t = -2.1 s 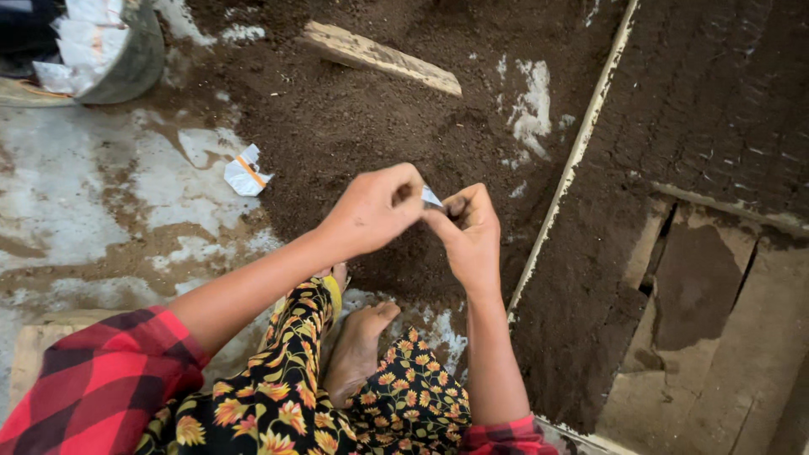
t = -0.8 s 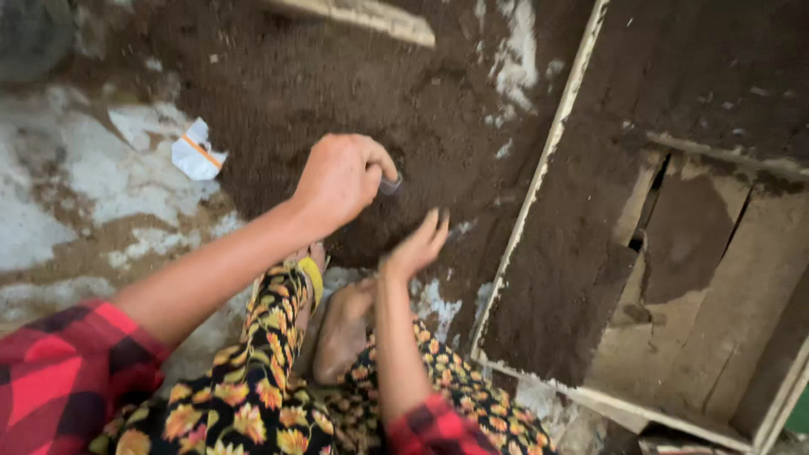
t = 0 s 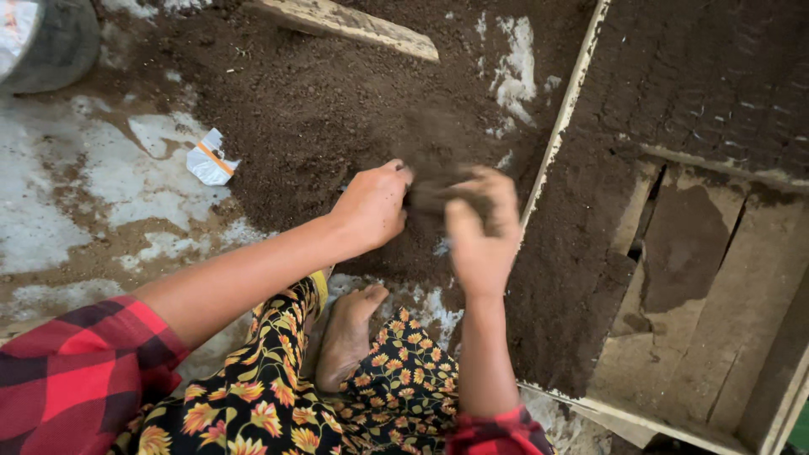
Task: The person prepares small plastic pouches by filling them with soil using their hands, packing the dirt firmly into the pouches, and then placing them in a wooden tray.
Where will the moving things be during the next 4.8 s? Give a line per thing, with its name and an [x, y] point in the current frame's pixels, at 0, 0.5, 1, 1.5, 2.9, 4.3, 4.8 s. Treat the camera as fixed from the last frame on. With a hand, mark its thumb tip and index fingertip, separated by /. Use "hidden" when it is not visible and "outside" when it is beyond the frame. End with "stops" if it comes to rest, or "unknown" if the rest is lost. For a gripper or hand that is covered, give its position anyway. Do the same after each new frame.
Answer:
small clear plastic pouch: [412, 192] [398, 168] [404, 170] [405, 160] [654, 258] hidden hidden
bunch of flat empty plastic pouches: hidden hidden hidden hidden [391, 206] [359, 193] [364, 196]
left hand: [400, 208]/[400, 197] [383, 152]/[373, 157] [388, 181]/[385, 163] [393, 163]/[381, 164] [389, 192]/[379, 172] [353, 201]/[351, 179] [355, 196]/[350, 185]
right hand: [452, 196]/[455, 173] [419, 163]/[432, 150] [422, 187]/[434, 156] [423, 165]/[428, 131] [635, 253]/[631, 264] [380, 208]/[396, 175] [373, 196]/[372, 189]

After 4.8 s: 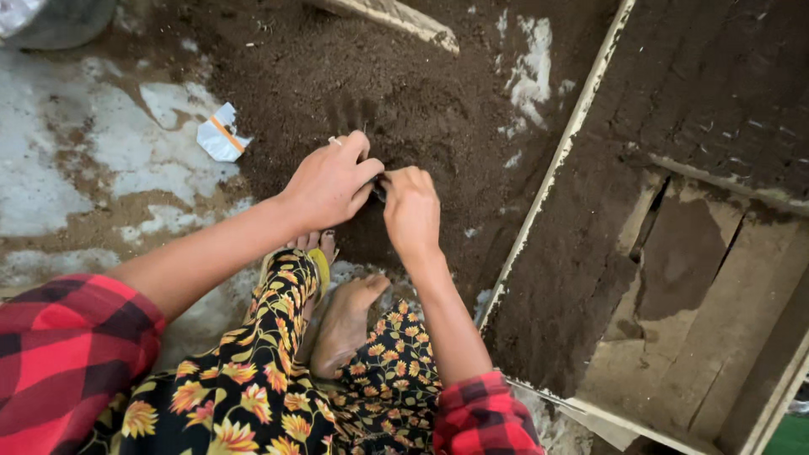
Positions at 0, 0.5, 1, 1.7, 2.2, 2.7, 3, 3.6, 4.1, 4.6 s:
small clear plastic pouch: hidden [405, 182] [417, 184] [405, 180] [419, 163] [434, 183] [432, 191] [424, 172] [415, 167] [410, 154]
bunch of flat empty plastic pouches: [378, 188] [373, 186] hidden hidden hidden [361, 178] [358, 178] [372, 189] [385, 199] [381, 198]
left hand: [370, 188]/[366, 176] [398, 192]/[379, 177] [407, 185]/[399, 191] [392, 164]/[396, 166] [413, 145]/[420, 157] [423, 196]/[420, 189] [425, 186]/[425, 186] [414, 161]/[406, 156] [409, 154]/[398, 157] [400, 143]/[390, 146]
right hand: [387, 188]/[386, 182] [407, 193]/[423, 191] [429, 184]/[436, 183] [400, 199]/[409, 181] [451, 92]/[459, 91] [537, 160]/[530, 136] [412, 210]/[418, 182] [425, 185]/[431, 178] [405, 184]/[405, 164] [417, 168]/[431, 158]

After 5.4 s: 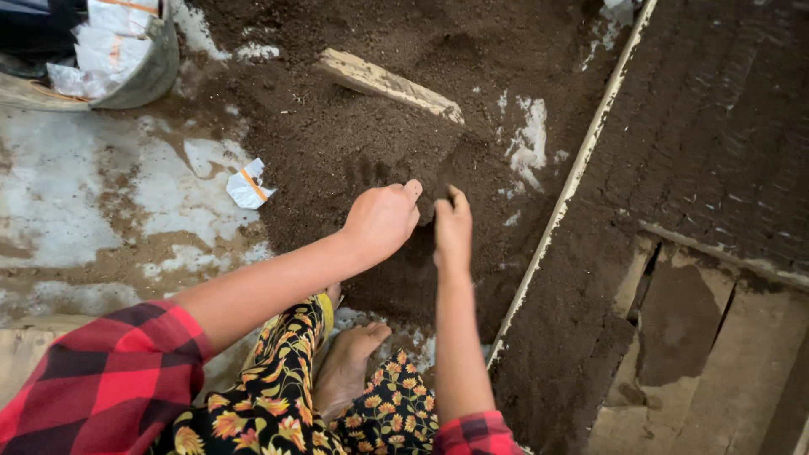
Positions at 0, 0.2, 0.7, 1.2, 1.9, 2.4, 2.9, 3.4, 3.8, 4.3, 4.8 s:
small clear plastic pouch: [425, 209] [426, 217] [497, 251] [624, 308] [627, 305] hidden hidden hidden hidden hidden hidden
bunch of flat empty plastic pouches: hidden hidden hidden [414, 248] [393, 246] [393, 230] [397, 239] [397, 242] [393, 242] [385, 236] hidden
left hand: [411, 207]/[406, 203] [411, 210]/[407, 206] [437, 235]/[433, 220] [412, 222]/[408, 220] [379, 231]/[381, 216] [388, 234]/[385, 219] [385, 233]/[389, 213] [388, 236]/[390, 226] [382, 235]/[377, 229] [379, 238]/[376, 227] [414, 249]/[399, 247]
right hand: [441, 206]/[450, 188] [441, 225]/[451, 200] [507, 272]/[511, 243] [628, 321]/[624, 304] [626, 302]/[620, 307] [395, 243]/[423, 210] [406, 228]/[412, 220] [755, 227]/[768, 191] [408, 254]/[415, 241] [388, 251]/[398, 232] [413, 248]/[424, 248]

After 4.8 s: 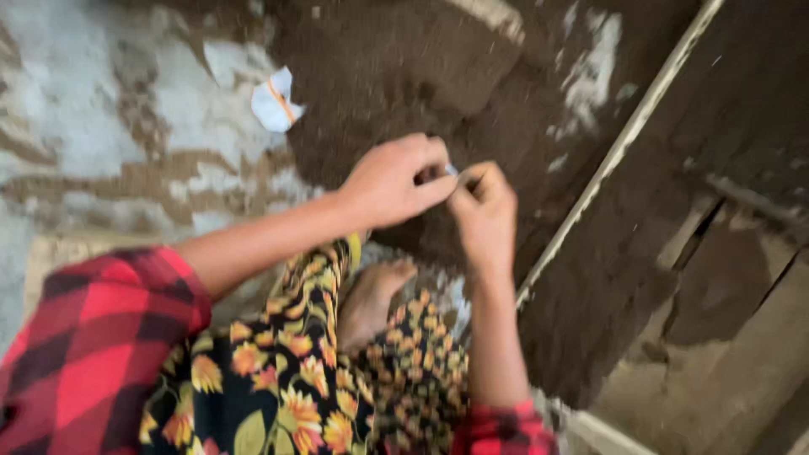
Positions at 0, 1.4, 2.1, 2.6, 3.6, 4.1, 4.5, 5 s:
small clear plastic pouch: [451, 174] [460, 177] [464, 181] [471, 180] [460, 156] [472, 163] [478, 159] [489, 192]
left hand: [455, 183]/[438, 180] [442, 165]/[450, 152] [457, 166]/[459, 178] [454, 191]/[455, 182] [460, 135]/[442, 140] [457, 165]/[452, 151] [468, 150]/[459, 152] [485, 186]/[473, 180]
right hand: [452, 183]/[463, 184] [448, 187]/[458, 172] [501, 157]/[503, 157] [575, 170]/[588, 148] [512, 149]/[516, 148] [496, 178]/[517, 153] [489, 153]/[504, 132] [487, 206]/[501, 172]

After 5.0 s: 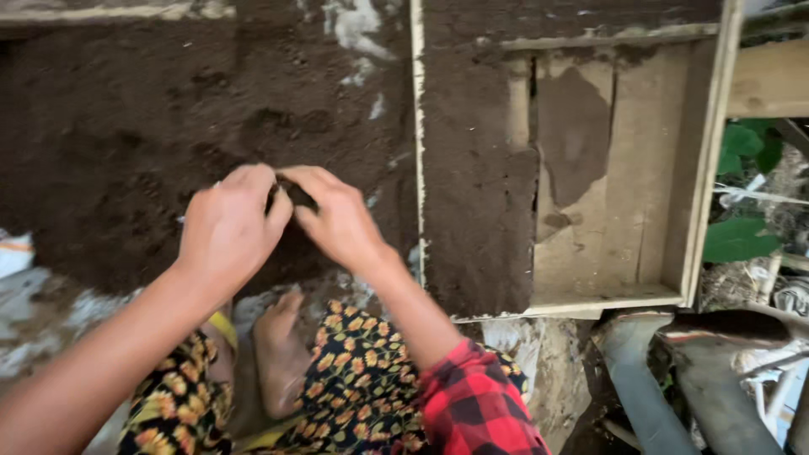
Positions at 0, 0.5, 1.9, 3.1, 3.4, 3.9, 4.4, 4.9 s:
small clear plastic pouch: [291, 193] [521, 145] hidden hidden hidden hidden hidden hidden
small clear plastic pouch: hidden hidden hidden [222, 204] [203, 169] [263, 164] [266, 186] [253, 172]
bunch of flat empty plastic pouches: hidden hidden [216, 203] [208, 207] [206, 209] [178, 205] [181, 213] hidden
left hand: [279, 192]/[264, 193] [234, 222]/[237, 196] [207, 215]/[193, 200] [197, 193]/[190, 177] [178, 156]/[202, 166] [248, 183]/[254, 187] [251, 194]/[257, 182] [236, 170]/[227, 178]
right hand: [301, 205]/[288, 168] [528, 150]/[521, 131] [228, 206]/[224, 188] [231, 238]/[236, 216] [282, 81]/[287, 70] [314, 66]/[292, 68] [262, 207]/[249, 183] [292, 156]/[290, 168]

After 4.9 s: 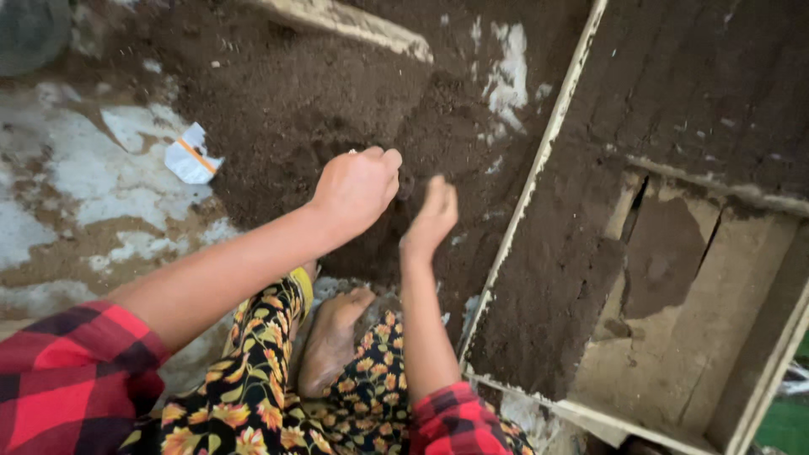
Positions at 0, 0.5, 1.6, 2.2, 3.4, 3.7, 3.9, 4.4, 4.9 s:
small clear plastic pouch: [402, 185] [401, 183] [622, 227] [618, 236] hidden hidden hidden hidden hidden
small clear plastic pouch: hidden hidden hidden hidden [387, 205] [376, 195] [370, 212] [391, 174] [412, 197]
bunch of flat empty plastic pouches: hidden hidden hidden [370, 212] hidden hidden hidden hidden [339, 196]
left hand: [390, 178]/[381, 181] [383, 186]/[381, 175] [394, 202]/[404, 185] [357, 201]/[355, 182] [382, 208]/[371, 211] [369, 191]/[349, 212] [368, 184]/[355, 188] [381, 157]/[383, 172] [399, 226]/[396, 211]
right hand: [433, 184]/[424, 192] [427, 179]/[432, 160] [621, 235]/[621, 215] [619, 236]/[618, 241] [378, 215]/[394, 209] [387, 213]/[379, 201] [370, 230]/[371, 215] [413, 103]/[424, 101] [524, 159]/[492, 141]

